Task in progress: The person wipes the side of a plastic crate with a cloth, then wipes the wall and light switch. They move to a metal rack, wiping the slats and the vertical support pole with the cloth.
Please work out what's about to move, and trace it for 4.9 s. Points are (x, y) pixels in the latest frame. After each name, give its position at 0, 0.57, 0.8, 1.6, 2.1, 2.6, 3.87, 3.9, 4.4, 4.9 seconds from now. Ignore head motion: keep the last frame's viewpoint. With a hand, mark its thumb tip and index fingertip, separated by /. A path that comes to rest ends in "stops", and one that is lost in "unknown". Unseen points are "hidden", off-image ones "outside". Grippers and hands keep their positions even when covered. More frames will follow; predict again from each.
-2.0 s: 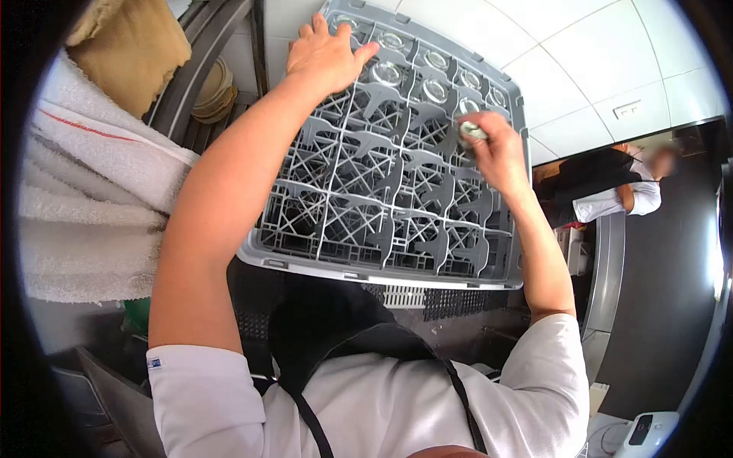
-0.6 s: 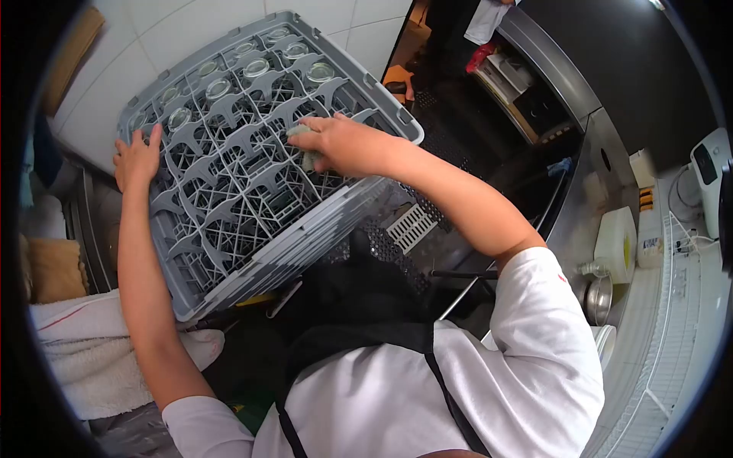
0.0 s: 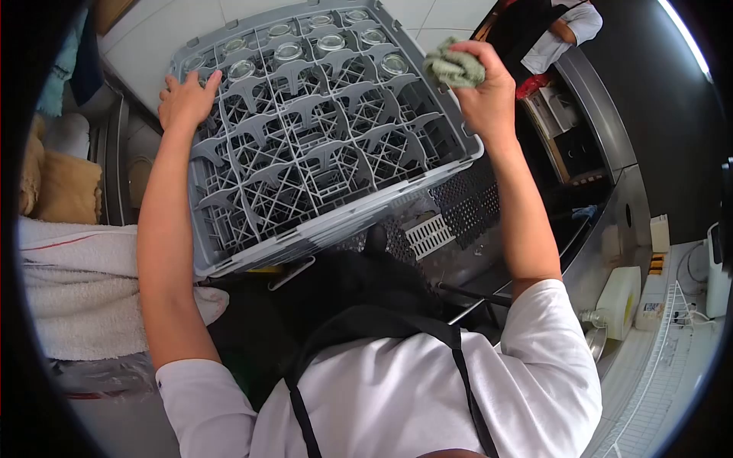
light green cloth: (454, 66) (416, 120) (419, 122) (488, 46) (449, 92) (473, 111) hidden hidden (426, 92) (398, 103)
left hand: (217, 74)/(192, 74) (218, 77)/(192, 74) (218, 81)/(191, 74) (217, 78)/(191, 75) (230, 80)/(197, 72) (214, 91)/(194, 74) (323, 156)/(269, 202) (329, 150)/(275, 196) (337, 137)/(282, 184) (344, 130)/(288, 178)
right hand: (438, 74)/(446, 48) (432, 125)/(413, 110) (434, 115)/(417, 102) (485, 56)/(486, 44) (457, 95)/(452, 86) (474, 99)/(464, 88) (400, 56)/(398, 54) (394, 45)/(391, 43) (424, 93)/(422, 85) (400, 101)/(395, 94)

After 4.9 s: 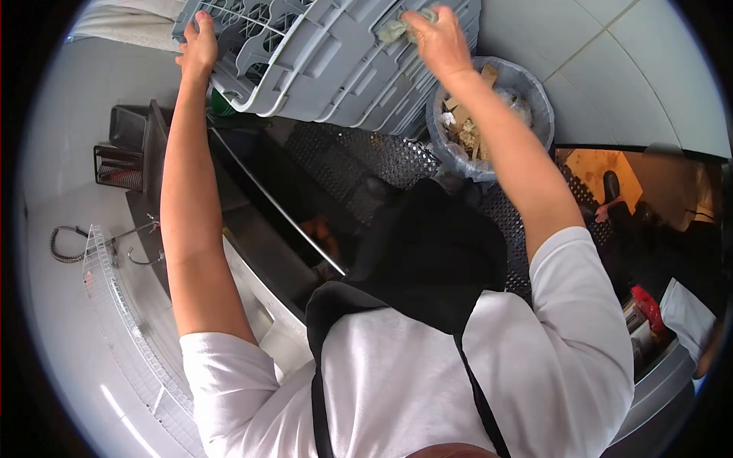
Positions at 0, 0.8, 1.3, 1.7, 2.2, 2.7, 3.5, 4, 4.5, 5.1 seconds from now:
light green cloth: (401, 26) (382, 83) (370, 66) (369, 68) (364, 81) (359, 93) (357, 109) (359, 118) (355, 124) (389, 74)
left hand: (203, 12)/(189, 22) (201, 17)/(193, 25) (199, 14)/(193, 20) (203, 13)/(192, 18) (203, 13)/(192, 20) (205, 14)/(189, 23) (207, 13)/(192, 23) (216, 11)/(208, 25) stops
right hand: (411, 28)/(406, 15) (387, 73)/(395, 56) (375, 70)/(373, 53) (379, 70)/(376, 52) (360, 83)/(362, 70) (365, 96)/(365, 84) (361, 117)/(367, 103) (362, 114)/(369, 111) (367, 122)/(368, 114) (384, 80)/(387, 77)

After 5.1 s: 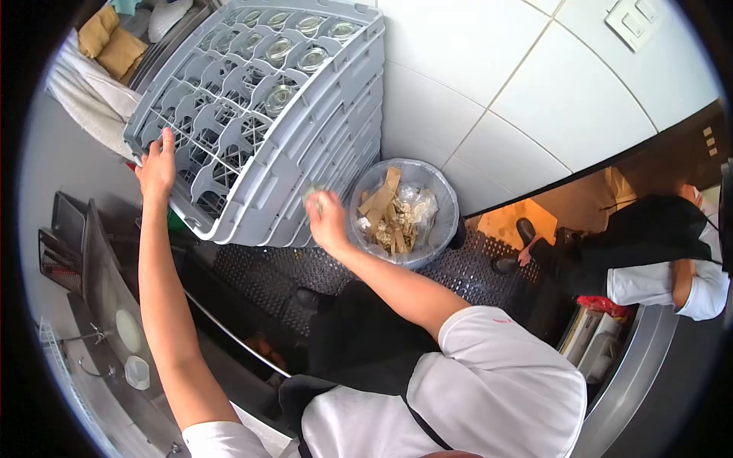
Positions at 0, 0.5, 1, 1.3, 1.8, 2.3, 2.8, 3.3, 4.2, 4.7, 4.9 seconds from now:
light green cloth: (313, 197) (367, 84) (374, 70) (382, 63) (377, 129) (436, 32) outside (359, 17) hidden hidden hidden
left hand: (169, 130)/(159, 140) (168, 132)/(153, 141) (165, 134)/(155, 139) (157, 138)/(159, 134) (145, 143)/(146, 115) outside outside outside (134, 110)/(123, 122) stops
right hand: (309, 203)/(312, 200) (360, 94)/(365, 87) (366, 80)/(369, 78) (377, 66)/(380, 64) (392, 102)/(392, 101) outside outside (434, 33)/(432, 22) unknown

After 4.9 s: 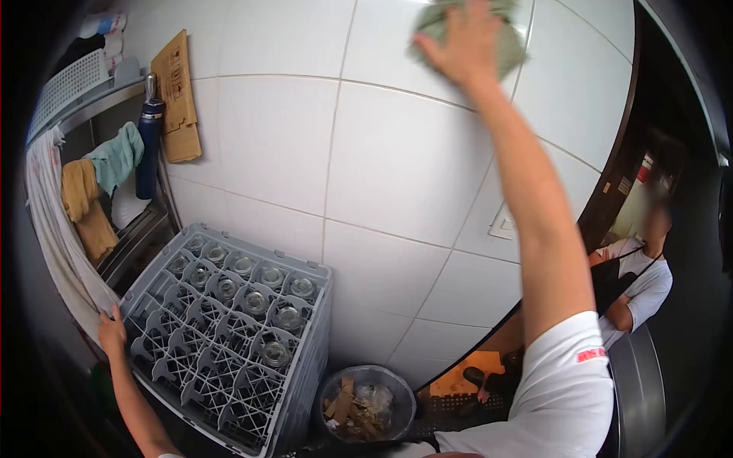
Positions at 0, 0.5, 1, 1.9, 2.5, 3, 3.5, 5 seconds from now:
light green cloth: (472, 37) (443, 95) (328, 165) (455, 210) (512, 117) (520, 257) (565, 188) (263, 120)
right hand: (424, 35)/(462, 5) (445, 124)/(439, 82) (328, 199)/(318, 169) (432, 223)/(451, 199) (496, 120)/(504, 84) (499, 263)/(530, 245) (550, 184)/(574, 166) (261, 137)/(257, 106)

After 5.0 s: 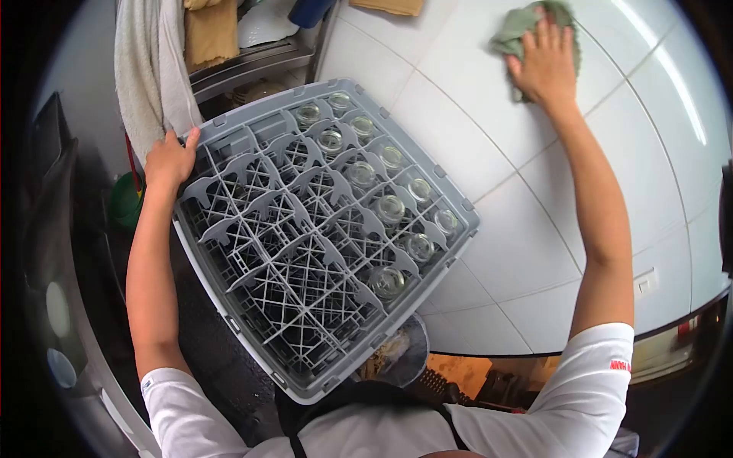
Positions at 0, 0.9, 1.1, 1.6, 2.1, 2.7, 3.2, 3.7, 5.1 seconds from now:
light green cloth: (531, 41) (521, 93) (639, 147) (502, 228) (506, 243) (509, 260) (502, 264) (494, 268) hidden
right hand: (518, 54)/(532, 24) (524, 116)/(524, 82) (654, 123)/(671, 103) (507, 251)/(506, 230) (671, 186)/(693, 178) (510, 276)/(508, 253) (637, 167)/(664, 163) (493, 283)/(491, 263) unknown

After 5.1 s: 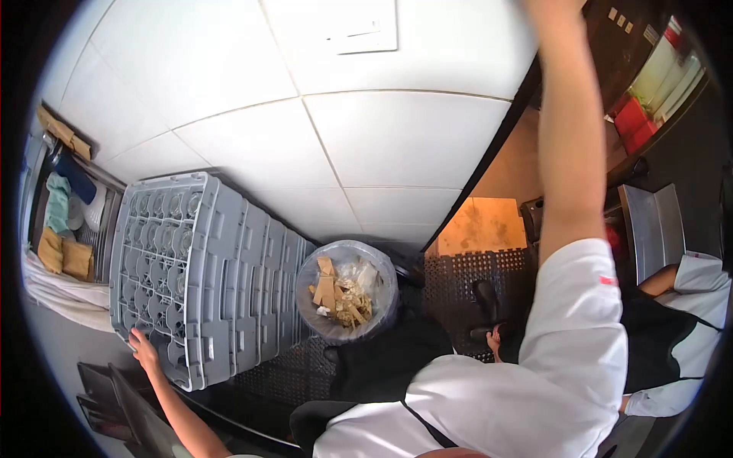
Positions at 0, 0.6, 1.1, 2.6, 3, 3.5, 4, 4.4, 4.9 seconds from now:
light green cloth: hidden (431, 270) (377, 333) (324, 195) (282, 100) (310, 194) (172, 130) (306, 108) (209, 163)

